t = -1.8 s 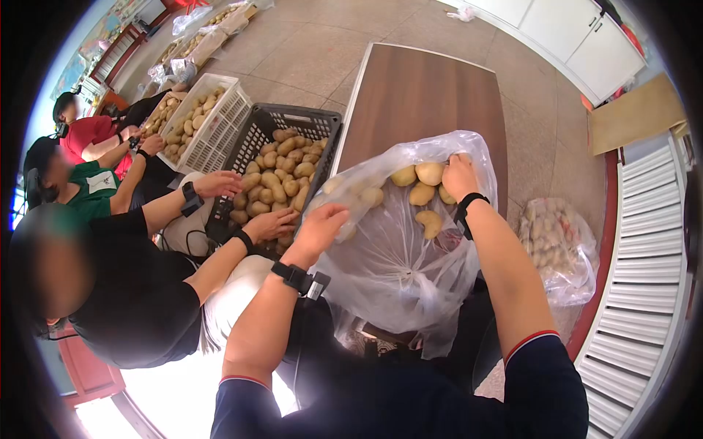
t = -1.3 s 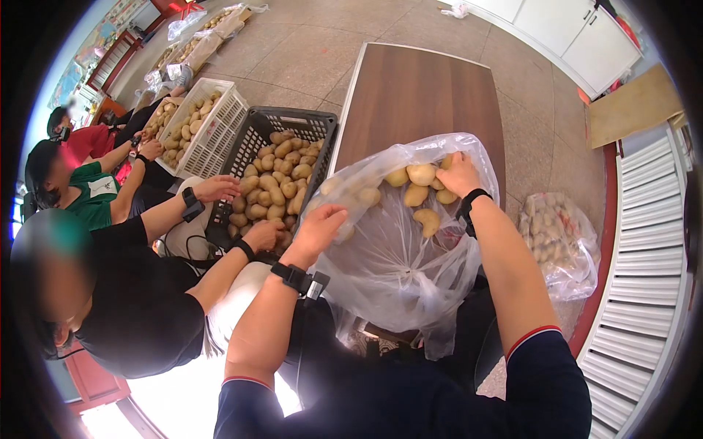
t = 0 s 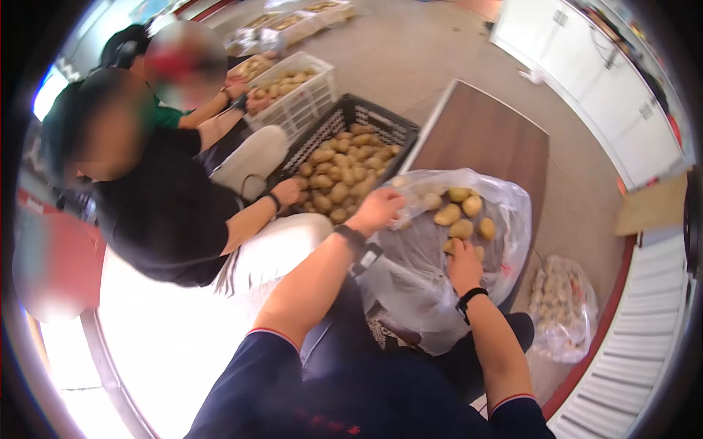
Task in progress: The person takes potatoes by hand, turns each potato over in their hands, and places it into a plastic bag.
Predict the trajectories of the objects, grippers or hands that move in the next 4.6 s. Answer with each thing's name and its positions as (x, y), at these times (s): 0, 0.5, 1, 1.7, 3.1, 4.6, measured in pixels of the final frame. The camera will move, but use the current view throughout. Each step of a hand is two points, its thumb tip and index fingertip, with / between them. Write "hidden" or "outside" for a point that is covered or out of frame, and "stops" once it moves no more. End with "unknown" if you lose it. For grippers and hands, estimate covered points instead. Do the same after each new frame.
curved potato: (453, 247) (446, 230) (418, 218) (355, 187) hidden hidden
plump oval potato: (461, 229) (461, 229) (461, 229) (461, 229) (451, 241) (361, 182)
left hand: (403, 202)/(404, 203) (414, 208)/(414, 210) (419, 204)/(420, 208) (361, 192)/(353, 185) (411, 203)/(411, 203) (350, 178)/(357, 175)
right hand: (451, 260)/(455, 242) (443, 238)/(457, 221) (430, 242)/(438, 228) (458, 261)/(464, 247) (441, 245)/(451, 231) (472, 267)/(477, 250)

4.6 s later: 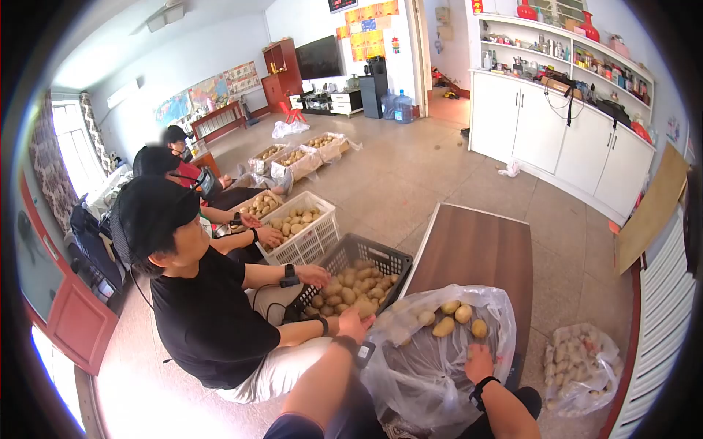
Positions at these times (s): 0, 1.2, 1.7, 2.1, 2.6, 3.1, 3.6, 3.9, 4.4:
small yellow potato: (471, 352) (446, 348) (419, 338) (410, 331) (373, 316) hidden hidden hidden hidden
oval yellow potato: (479, 328) (479, 328) (479, 328) (479, 328) (475, 328) (473, 335) (471, 342) (444, 343) (421, 344)
left hand: (356, 307)/(361, 304) (367, 307)/(368, 306) (417, 323)/(419, 331) (410, 321)/(413, 326) (369, 307)/(374, 309) (361, 313)/(356, 308) (371, 305)/(373, 306) (398, 314)/(399, 315) (423, 329)/(423, 336)
right hand: (470, 362)/(472, 348) (449, 347)/(445, 349) (424, 336)/(420, 344) (443, 337)/(446, 331) (472, 339)/(477, 325) (468, 346)/(471, 331) (466, 346)/(473, 335) (450, 342)/(445, 341) (432, 332)/(423, 341)

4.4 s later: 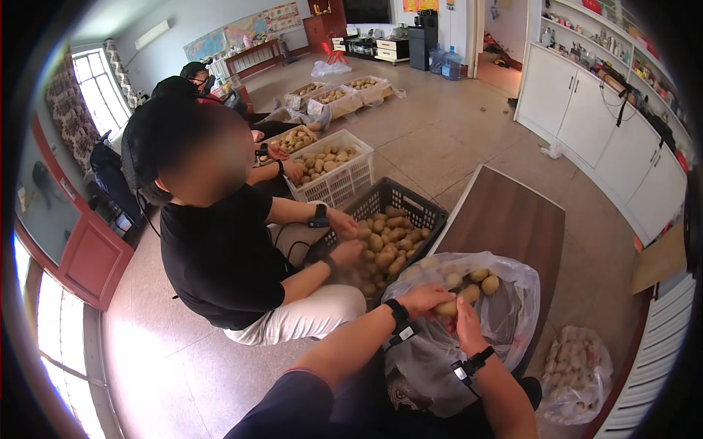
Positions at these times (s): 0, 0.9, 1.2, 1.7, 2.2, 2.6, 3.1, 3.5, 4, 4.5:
oval yellow potato: (446, 308) (394, 263) hidden hidden hidden hidden hidden hidden hidden hidden
oblong potato: (469, 294) (469, 294) (465, 296) (463, 312) (466, 319) (456, 309) (447, 299) (428, 276) (409, 268) (391, 260)
left hand: (454, 293)/(451, 301) (388, 262)/(388, 255) (379, 263)/(383, 257) (387, 271)/(383, 275) (423, 267)/(424, 268) (448, 287)/(444, 291) (452, 284)/(455, 294) (426, 260)/(433, 268) (405, 253)/(412, 260) (383, 252)/(386, 254)
right hand: (461, 299)/(449, 307) (464, 316)/(471, 300) (468, 307)/(471, 288) (470, 315)/(470, 304) (464, 328)/(473, 313) (464, 305)/(456, 314) (473, 289)/(470, 294) (526, 383)/(537, 375) unknown

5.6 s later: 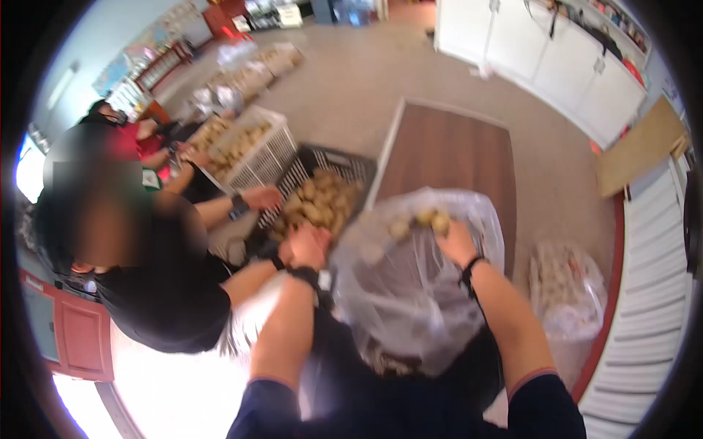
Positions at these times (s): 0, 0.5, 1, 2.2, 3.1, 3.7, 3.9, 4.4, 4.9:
round pale potato: (440, 224) hidden hidden (439, 259) (380, 259) (341, 236) (326, 233) (311, 231) hidden
left hand: (305, 223)/(314, 225) (346, 216)/(349, 217) (355, 217)/(358, 218) (359, 230)/(362, 229) (379, 243)/(391, 252) (333, 222)/(343, 228) (316, 223)/(326, 225) (301, 224)/(309, 225) (318, 222)/(324, 222)
right hand: (439, 240)/(441, 226) (422, 220)/(435, 197) (421, 222)/(437, 203) (437, 266)/(443, 249) (381, 264)/(379, 251) (397, 276)/(397, 270) (406, 278)/(407, 272) (427, 259)/(433, 251) (446, 233)/(453, 213)

